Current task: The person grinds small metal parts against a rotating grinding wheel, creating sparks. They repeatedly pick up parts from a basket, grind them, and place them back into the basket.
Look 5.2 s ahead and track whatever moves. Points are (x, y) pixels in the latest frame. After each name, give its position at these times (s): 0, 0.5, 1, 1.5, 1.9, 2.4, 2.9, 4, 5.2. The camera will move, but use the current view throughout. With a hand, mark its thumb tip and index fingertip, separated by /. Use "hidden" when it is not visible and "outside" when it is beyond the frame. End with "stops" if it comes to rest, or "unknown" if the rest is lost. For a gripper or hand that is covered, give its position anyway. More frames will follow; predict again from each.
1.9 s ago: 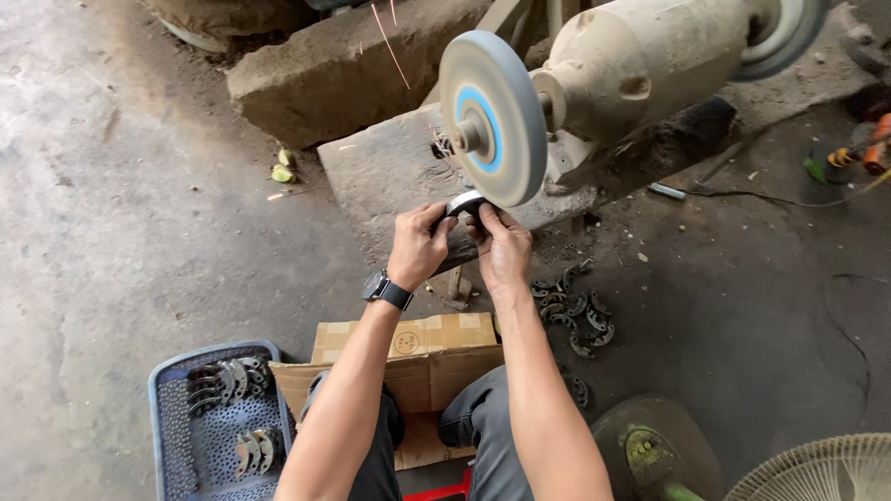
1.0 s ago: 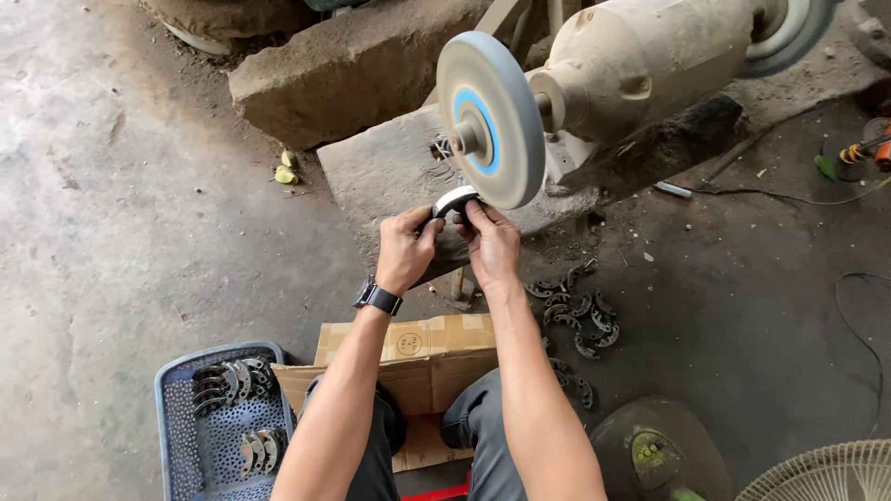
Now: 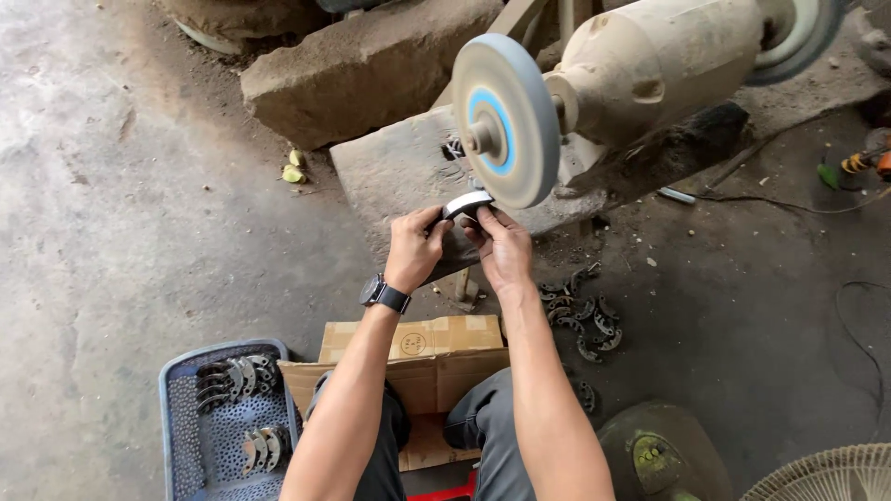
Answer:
curved metal brake shoe: (466, 203) (460, 204) (470, 206) (471, 206) (471, 206) (489, 207) (493, 215) (478, 208) (487, 211)
left hand: (447, 222)/(444, 211) (446, 222)/(446, 209) (457, 218)/(455, 208) (460, 219)/(458, 210) (453, 221)/(452, 205) (483, 210)/(477, 207) (484, 215)/(482, 205) (461, 223)/(462, 208) (483, 221)/(474, 220)
right hand: (485, 209)/(480, 202) (484, 206)/(479, 203) (495, 209)/(490, 202) (499, 209)/(494, 201) (493, 211)/(488, 201) (520, 205)/(516, 195) (523, 206)/(516, 197) (503, 212)/(498, 203) (518, 204)/(514, 193)

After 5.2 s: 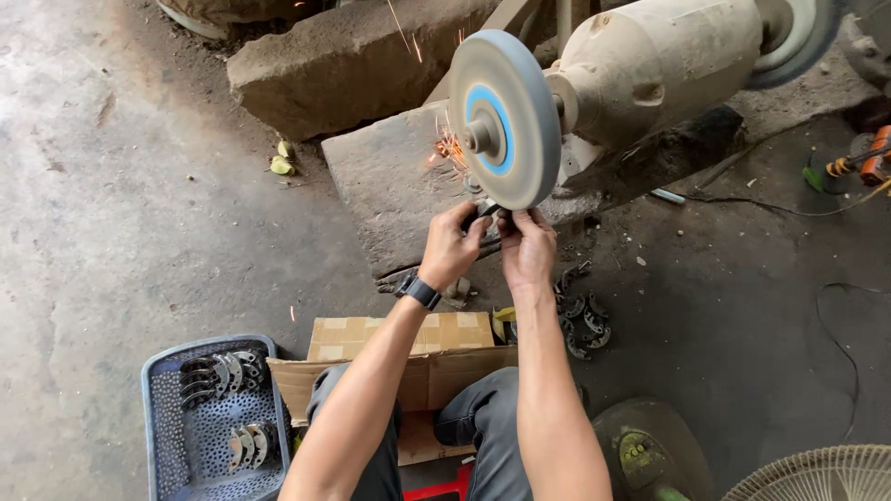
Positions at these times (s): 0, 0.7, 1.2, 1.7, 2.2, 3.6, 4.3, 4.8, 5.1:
curved metal brake shoe: (490, 209) (486, 203) (471, 198) (478, 209) (478, 204) (490, 207) (482, 208) (482, 203) (470, 201)
left hand: (486, 218)/(477, 217) (475, 216)/(472, 207) (451, 212)/(447, 200) (467, 222)/(465, 214) (468, 219)/(467, 207) (480, 215)/(471, 212) (470, 223)/(464, 223) (472, 216)/(470, 209) (449, 217)/(447, 203)
right hand: (521, 203)/(518, 192) (511, 206)/(507, 197) (490, 205)/(486, 195) (502, 209)/(499, 199) (502, 206)/(500, 197) (515, 207)/(508, 197) (506, 206)/(503, 195) (507, 204)/(504, 194) (487, 206)/(482, 199)

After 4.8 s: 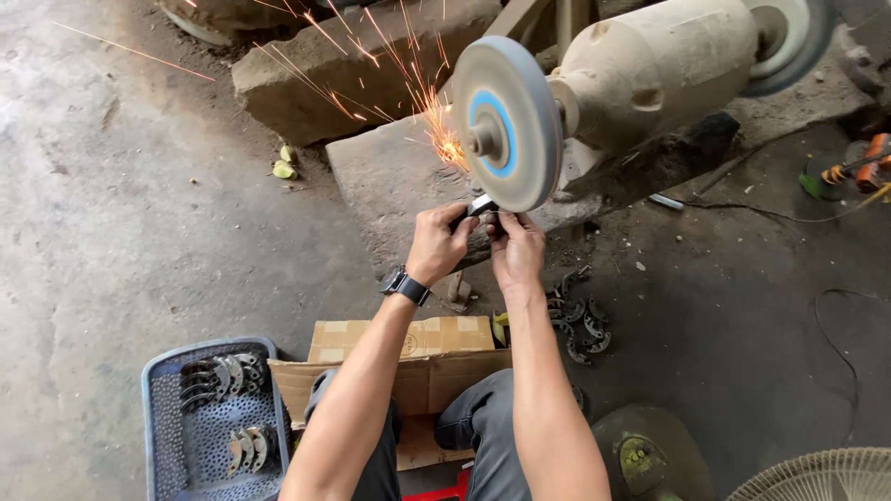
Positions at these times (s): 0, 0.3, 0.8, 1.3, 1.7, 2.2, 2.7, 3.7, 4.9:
curved metal brake shoe: (482, 206) (469, 204) (478, 201) (470, 200) (465, 201) (467, 204) (463, 203) (485, 212) (494, 210)
left hand: (472, 219)/(469, 211) (448, 220)/(447, 206) (467, 222)/(461, 222) (454, 219)/(452, 212) (448, 220)/(447, 210) (454, 222)/(451, 214) (448, 222)/(446, 210) (467, 228)/(465, 212) (490, 221)/(485, 205)
right hand: (506, 206)/(503, 196) (487, 209)/(482, 202) (500, 206)/(499, 200) (489, 206)/(486, 200) (484, 209)/(480, 204) (488, 211)/(483, 205) (482, 210)/(478, 204) (507, 218)/(500, 211) (524, 203)/(518, 193)

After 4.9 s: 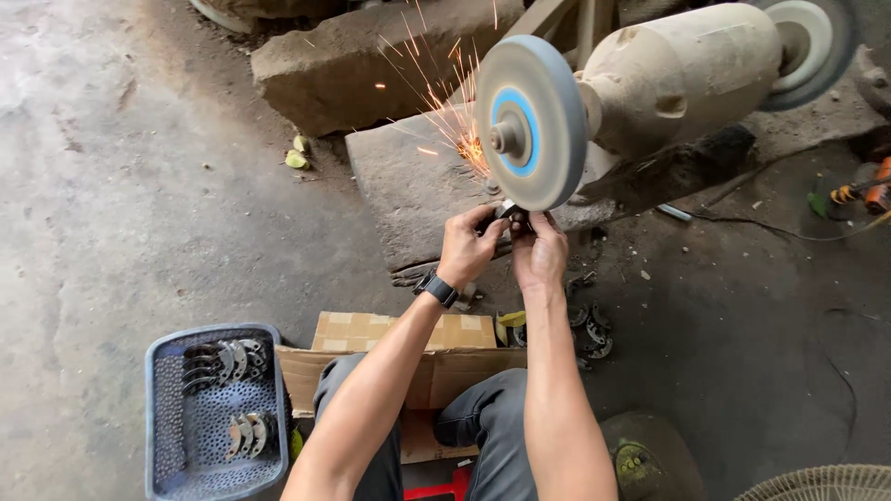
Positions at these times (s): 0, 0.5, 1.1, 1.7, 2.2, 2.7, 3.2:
curved metal brake shoe: (507, 210) (502, 211) (513, 211) (495, 216) (506, 212) (500, 212) (463, 231)
left hand: (503, 220)/(499, 205) (484, 222)/(481, 211) (496, 217)/(497, 217) (482, 239)/(483, 246) (484, 221)/(487, 206) (478, 221)/(481, 208) (446, 260)/(446, 241)
right hand: (537, 205)/(532, 195) (522, 218)/(514, 213) (531, 216)/(523, 210) (509, 216)/(504, 211) (523, 220)/(514, 213) (518, 219)/(513, 209) (482, 221)/(475, 219)

